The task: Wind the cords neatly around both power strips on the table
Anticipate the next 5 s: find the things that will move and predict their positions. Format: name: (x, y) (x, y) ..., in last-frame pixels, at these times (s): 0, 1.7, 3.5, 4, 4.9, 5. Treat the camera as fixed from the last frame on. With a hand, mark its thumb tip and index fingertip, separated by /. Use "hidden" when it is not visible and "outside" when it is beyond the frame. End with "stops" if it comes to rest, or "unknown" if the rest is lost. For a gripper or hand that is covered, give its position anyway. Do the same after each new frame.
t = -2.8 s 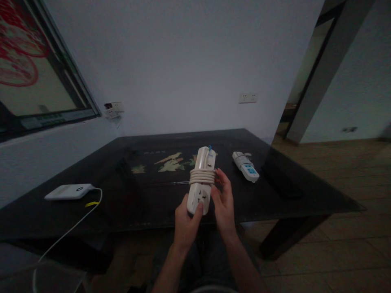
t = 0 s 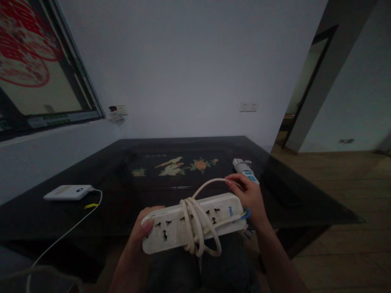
white Philips power strip with cord: (195, 222) (203, 118) (169, 127) (196, 147) (191, 159) (192, 162)
left hand: (152, 215)/(163, 217) (151, 115)/(163, 131) unknown
right hand: (227, 181)/(225, 181) (178, 185)/(169, 167) (212, 24)/(221, 19) (216, 101)/(214, 103) (186, 209)/(188, 187) (178, 218)/(182, 194)

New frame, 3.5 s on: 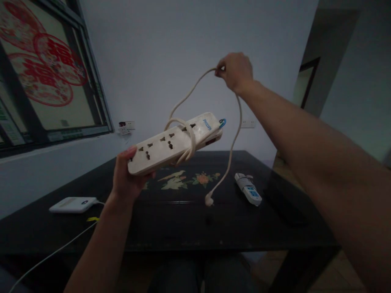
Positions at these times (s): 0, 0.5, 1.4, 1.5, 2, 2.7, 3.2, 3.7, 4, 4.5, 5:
white Philips power strip with cord: (176, 144) (200, 162) (195, 173) (196, 176) (191, 210) (188, 211) (167, 203) (173, 221) (174, 223) (174, 223) (151, 215)
right hand: (214, 69)/(220, 65) (217, 122)/(216, 123) (190, 223)/(192, 200) (183, 232)/(186, 208) (227, 208)/(222, 204) (223, 194)/(221, 181) (226, 210)/(222, 199) (209, 208)/(213, 200) (209, 196)/(212, 192) (202, 197)/(203, 192) (208, 198)/(210, 198)

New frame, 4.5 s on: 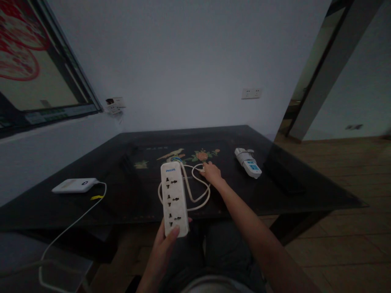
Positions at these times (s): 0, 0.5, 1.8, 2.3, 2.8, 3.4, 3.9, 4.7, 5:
white Philips power strip with cord: (173, 198) (149, 192) (121, 194) (130, 189) (148, 181) (167, 187) (166, 184) (173, 177) (173, 176)
left hand: (178, 224)/(178, 212) (151, 213)/(155, 203) (117, 205)/(123, 195) (130, 203)/(135, 193) (150, 204)/(151, 194) (161, 215)/(166, 205) (166, 208)/(167, 199) (173, 198)/(173, 190) (173, 196)/(173, 190)
right hand: (201, 172)/(203, 168) (207, 174)/(210, 174) unknown

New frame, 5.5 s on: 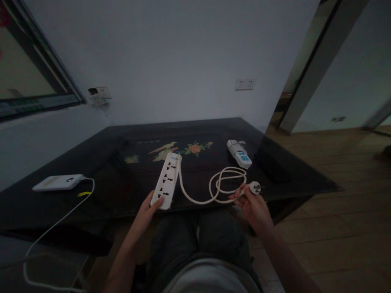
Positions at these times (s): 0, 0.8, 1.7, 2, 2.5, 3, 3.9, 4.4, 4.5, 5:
white Philips power strip with cord: (167, 180) (180, 189) (181, 194) (179, 196) (187, 210) (186, 210) (193, 212) (191, 210) (191, 210) (170, 193)
left hand: (164, 196)/(165, 191) (177, 207)/(177, 201) (178, 211)/(178, 205) (177, 215)/(178, 209) (178, 235)/(183, 221) (177, 237)/(181, 219) (185, 239)/(189, 219) (183, 240)/(187, 217) (183, 241)/(187, 216) (169, 221)/(169, 203)
right hand: (244, 186)/(241, 188) (216, 178)/(214, 175) (209, 190)/(212, 186) (213, 194)/(207, 186) (214, 189)/(213, 183) (213, 179)/(221, 171) (212, 209)/(207, 201) (200, 204)/(199, 184) (200, 206)/(200, 194) (207, 201)/(204, 191)

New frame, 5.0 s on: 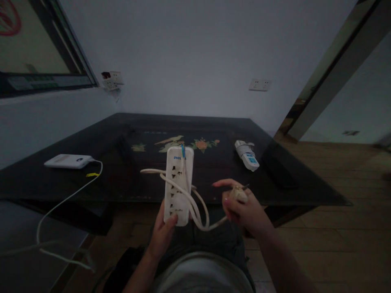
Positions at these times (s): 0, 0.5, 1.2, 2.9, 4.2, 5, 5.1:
white Philips power strip with cord: (178, 185) (169, 177) (175, 174) (224, 221) (174, 176) (184, 180) (186, 182)
left hand: (175, 212)/(174, 195) (170, 197)/(172, 190) (175, 193)/(176, 187) (192, 207)/(208, 218) (163, 194)/(170, 190) (177, 196)/(175, 188) (180, 199)/(176, 190)
right hand: (217, 198)/(213, 187) (232, 212)/(229, 208) (248, 193)/(243, 191) (217, 188)/(200, 187) (254, 186)/(250, 186) (216, 218)/(206, 215) (204, 216)/(191, 207)

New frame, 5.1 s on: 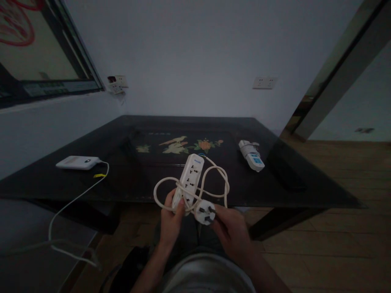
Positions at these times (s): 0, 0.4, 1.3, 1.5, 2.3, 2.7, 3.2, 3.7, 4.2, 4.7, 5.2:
white Philips power strip with cord: (189, 182) (191, 186) (191, 187) (190, 187) (194, 189) (194, 191) (195, 189) (199, 192) (200, 197) stops
left hand: (184, 200)/(180, 190) (185, 201)/(183, 194) (182, 201)/(181, 195) (180, 202)/(179, 195) (184, 202)/(183, 196) (185, 201)/(185, 197) (189, 206)/(185, 199) (194, 210)/(188, 200) (197, 210)/(193, 200) (193, 205)/(192, 196) (193, 209)/(191, 196)
right hand: (207, 217)/(195, 208) (210, 196)/(203, 198) (225, 180)/(224, 179) (238, 179)/(238, 177) (243, 180)/(241, 178) (242, 181)/(238, 178) (232, 186)/(231, 184) (223, 177)/(223, 175) (191, 183)/(191, 171) (191, 186)/(184, 175) (186, 197)/(184, 186)

